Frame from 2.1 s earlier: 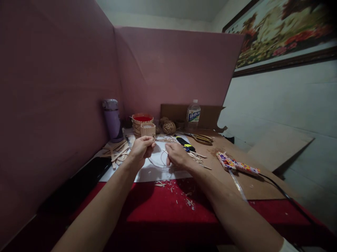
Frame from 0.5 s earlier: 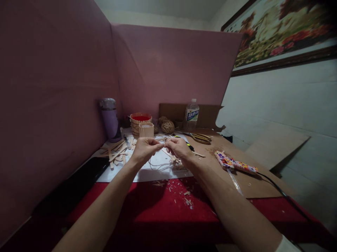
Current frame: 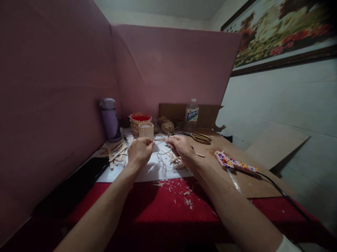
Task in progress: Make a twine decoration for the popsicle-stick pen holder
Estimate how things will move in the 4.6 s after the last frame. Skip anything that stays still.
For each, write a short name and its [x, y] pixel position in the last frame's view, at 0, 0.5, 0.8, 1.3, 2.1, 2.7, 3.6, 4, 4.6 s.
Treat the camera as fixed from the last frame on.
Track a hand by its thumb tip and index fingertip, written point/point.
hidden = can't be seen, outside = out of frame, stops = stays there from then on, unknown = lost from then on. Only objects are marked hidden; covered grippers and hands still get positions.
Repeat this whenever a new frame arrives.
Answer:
left hand: [157, 144]/[157, 145] [166, 145]/[164, 150] [164, 146]/[161, 149] [164, 146]/[161, 148] [159, 146]/[157, 149] [157, 144]/[154, 146] [162, 142]/[158, 148] [164, 142]/[159, 148] [165, 139]/[160, 146]
right hand: [167, 141]/[169, 143] [163, 145]/[167, 149] [164, 145]/[166, 150] [164, 149]/[163, 152] [163, 146]/[167, 151] [175, 134]/[173, 137] [160, 142]/[159, 143] [162, 140]/[163, 144] [163, 136]/[163, 142]

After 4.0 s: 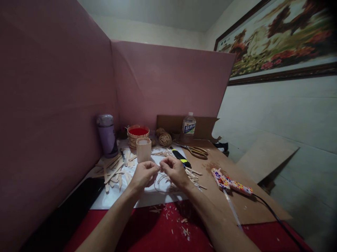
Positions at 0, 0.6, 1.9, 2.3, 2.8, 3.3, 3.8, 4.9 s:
right hand: [160, 162]/[162, 167] [162, 159]/[161, 164] [166, 156]/[163, 161] [163, 158]/[165, 164] [164, 160]/[165, 165] [164, 161]/[163, 159] [164, 158]/[167, 163] [161, 163]/[163, 166]

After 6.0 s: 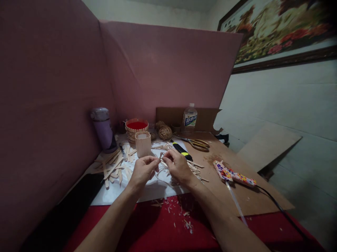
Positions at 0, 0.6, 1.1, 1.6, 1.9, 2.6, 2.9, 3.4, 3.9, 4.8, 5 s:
length of jute twine: [161, 160] [160, 161] [161, 161] [175, 164] [161, 163] [161, 162] [161, 163] [164, 161] [163, 152] [170, 151] [172, 153]
left hand: [162, 158]/[159, 164] [163, 159]/[160, 164] [159, 162]/[160, 163] [177, 186]/[166, 196] [160, 158]/[160, 155] [162, 162]/[164, 167] [162, 159]/[159, 166] [164, 159]/[163, 163] [165, 144]/[163, 145] [173, 150]/[169, 155] [174, 152]/[170, 158]
right hand: [165, 158]/[165, 161] [161, 160]/[163, 162] [164, 158]/[165, 164] [178, 145]/[179, 149] [165, 155]/[168, 160] [163, 162]/[164, 168] [164, 162]/[163, 166] [168, 159]/[166, 161] [165, 154]/[165, 161] [172, 151]/[170, 155] [172, 151]/[173, 156]

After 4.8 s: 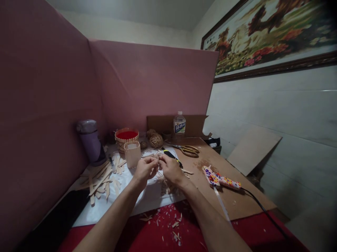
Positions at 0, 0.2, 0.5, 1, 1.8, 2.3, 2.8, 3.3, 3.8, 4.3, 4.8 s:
length of jute twine: [158, 160] [160, 163] [160, 164] [158, 164] [164, 165] [158, 163] [159, 165] [160, 166] [159, 166] [156, 164] [153, 159]
left hand: [161, 159]/[158, 164] [162, 162]/[159, 168] [162, 163]/[159, 169] [158, 166]/[159, 169] [165, 175]/[163, 178] [162, 164]/[162, 165] [160, 165]/[159, 170] [160, 167]/[157, 170] [158, 166]/[157, 170] [156, 164]/[155, 168] [154, 159]/[150, 162]
right hand: [161, 160]/[159, 164] [161, 160]/[162, 165] [160, 160]/[163, 165] [160, 165]/[165, 170] [164, 156]/[166, 161] [157, 162]/[161, 168] [161, 166]/[161, 171] [164, 165]/[163, 169] [164, 168]/[163, 170] [158, 165]/[160, 169] [170, 160]/[168, 163]

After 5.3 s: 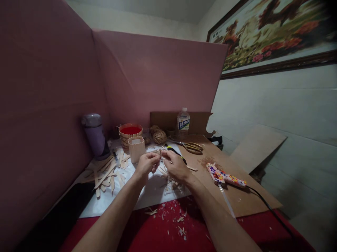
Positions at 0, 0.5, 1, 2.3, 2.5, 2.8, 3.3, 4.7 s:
length of jute twine: [161, 155] [161, 160] [163, 159] [168, 160] [172, 162] [173, 153] [163, 159] [156, 158]
left hand: [162, 157]/[160, 160] [164, 158]/[162, 161] [165, 159]/[161, 163] [169, 164]/[166, 171] [173, 172]/[167, 181] [166, 156]/[164, 168] [166, 160]/[167, 161] [159, 153]/[156, 156]
right hand: [166, 159]/[160, 155] [161, 157]/[163, 159] [164, 158]/[164, 162] [169, 156]/[171, 160] [175, 150]/[176, 152] [182, 145]/[185, 149] [164, 160]/[166, 164] [159, 167]/[159, 174]

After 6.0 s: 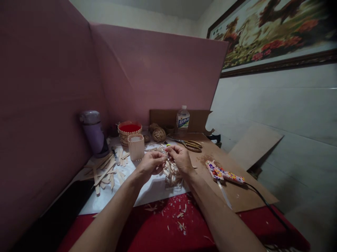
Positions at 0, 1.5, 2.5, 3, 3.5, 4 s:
length of jute twine: [166, 154] [163, 153] [162, 155] [162, 154] [175, 155] [162, 155]
left hand: [170, 157]/[165, 161] [165, 153]/[164, 156] [165, 156]/[162, 159] [160, 158]/[161, 158] [171, 165]/[168, 174] [164, 157]/[166, 158]
right hand: [167, 148]/[166, 151] [162, 150]/[162, 160] [162, 156]/[165, 161] [166, 155]/[169, 160] [178, 143]/[180, 147] [162, 154]/[165, 159]

